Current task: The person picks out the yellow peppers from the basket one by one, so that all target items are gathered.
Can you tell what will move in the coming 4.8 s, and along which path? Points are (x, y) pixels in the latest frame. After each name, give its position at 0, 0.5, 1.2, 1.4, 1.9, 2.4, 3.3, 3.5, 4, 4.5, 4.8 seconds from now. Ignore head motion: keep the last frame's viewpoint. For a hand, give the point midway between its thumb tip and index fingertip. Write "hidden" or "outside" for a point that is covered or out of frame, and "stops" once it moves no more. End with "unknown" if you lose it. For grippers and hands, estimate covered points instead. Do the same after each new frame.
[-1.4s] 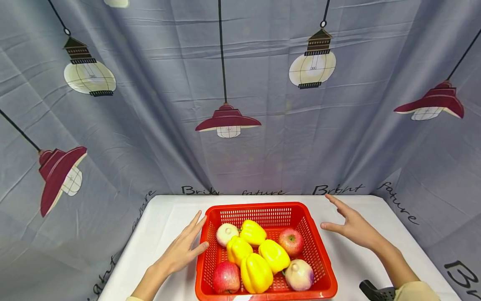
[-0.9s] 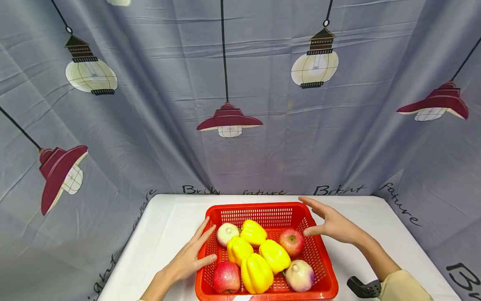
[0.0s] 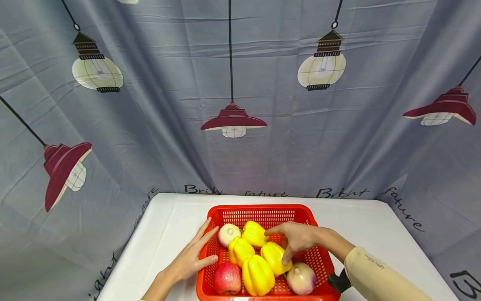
yellow bell pepper: (275, 258) (275, 258) (274, 259) (274, 259) (275, 256) (277, 243) (291, 232) (298, 228) (317, 226) (338, 231) (341, 238)
right hand: (277, 252) (275, 257) (276, 265) (277, 264) (278, 259) (280, 246) (295, 231) (303, 226) (326, 222) (346, 229) (348, 236)

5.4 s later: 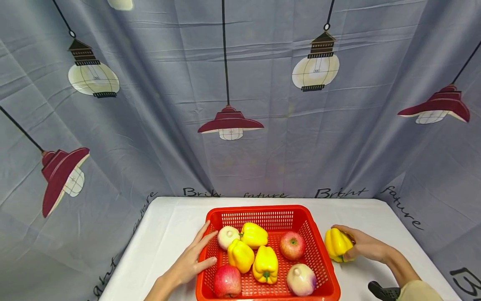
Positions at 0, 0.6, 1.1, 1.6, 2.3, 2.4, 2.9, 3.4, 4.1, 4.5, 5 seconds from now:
right hand: (343, 242) (333, 237) (331, 237) (332, 235) (344, 224) (346, 221) (339, 218) (318, 227) (289, 231) (275, 238) (269, 247)

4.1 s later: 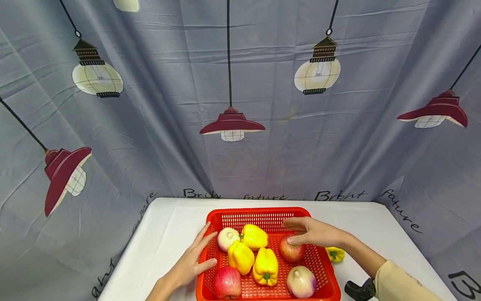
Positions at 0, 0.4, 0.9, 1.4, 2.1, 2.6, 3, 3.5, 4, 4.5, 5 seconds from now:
yellow bell pepper: (265, 266) (265, 266) (265, 266) (265, 266) (265, 271) (266, 275) (265, 274) (269, 271) (270, 261) (278, 254) (288, 253)
right hand: (289, 233) (275, 240) (269, 249) (271, 259) (270, 268) (268, 272) (267, 270) (271, 270) (273, 260) (281, 254) (292, 250)

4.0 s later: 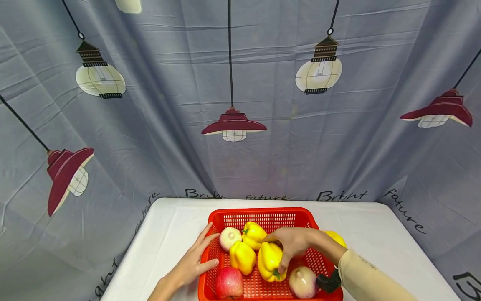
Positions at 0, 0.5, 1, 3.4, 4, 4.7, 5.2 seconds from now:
yellow bell pepper: (272, 262) (280, 254) (290, 252) (360, 288) (355, 285) stops
right hand: (275, 261) (283, 255) (294, 250) (362, 288) (353, 287) (346, 281) (348, 282)

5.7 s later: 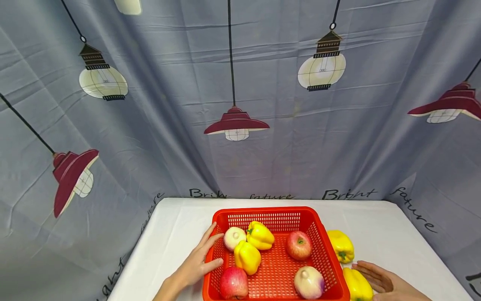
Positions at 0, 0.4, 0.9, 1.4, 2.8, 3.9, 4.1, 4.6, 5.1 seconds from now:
right hand: (366, 275) (393, 259) (385, 242) (364, 229) (279, 226) (265, 232) (262, 233) (262, 237) (265, 239)

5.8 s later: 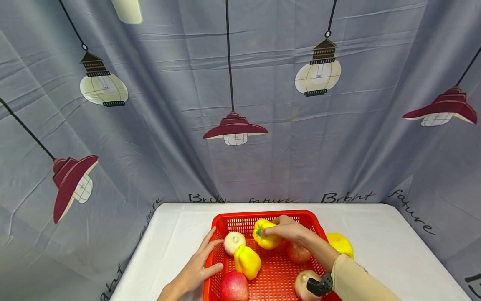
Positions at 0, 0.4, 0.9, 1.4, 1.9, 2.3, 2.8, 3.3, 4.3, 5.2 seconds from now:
yellow bell pepper: (267, 234) (275, 234) (292, 237) (323, 237) (359, 252) (376, 266) (388, 282) (391, 293) stops
right hand: (270, 235) (278, 231) (297, 232) (325, 232) (360, 245) (377, 258) (385, 275) (384, 293) (388, 294) (388, 267)

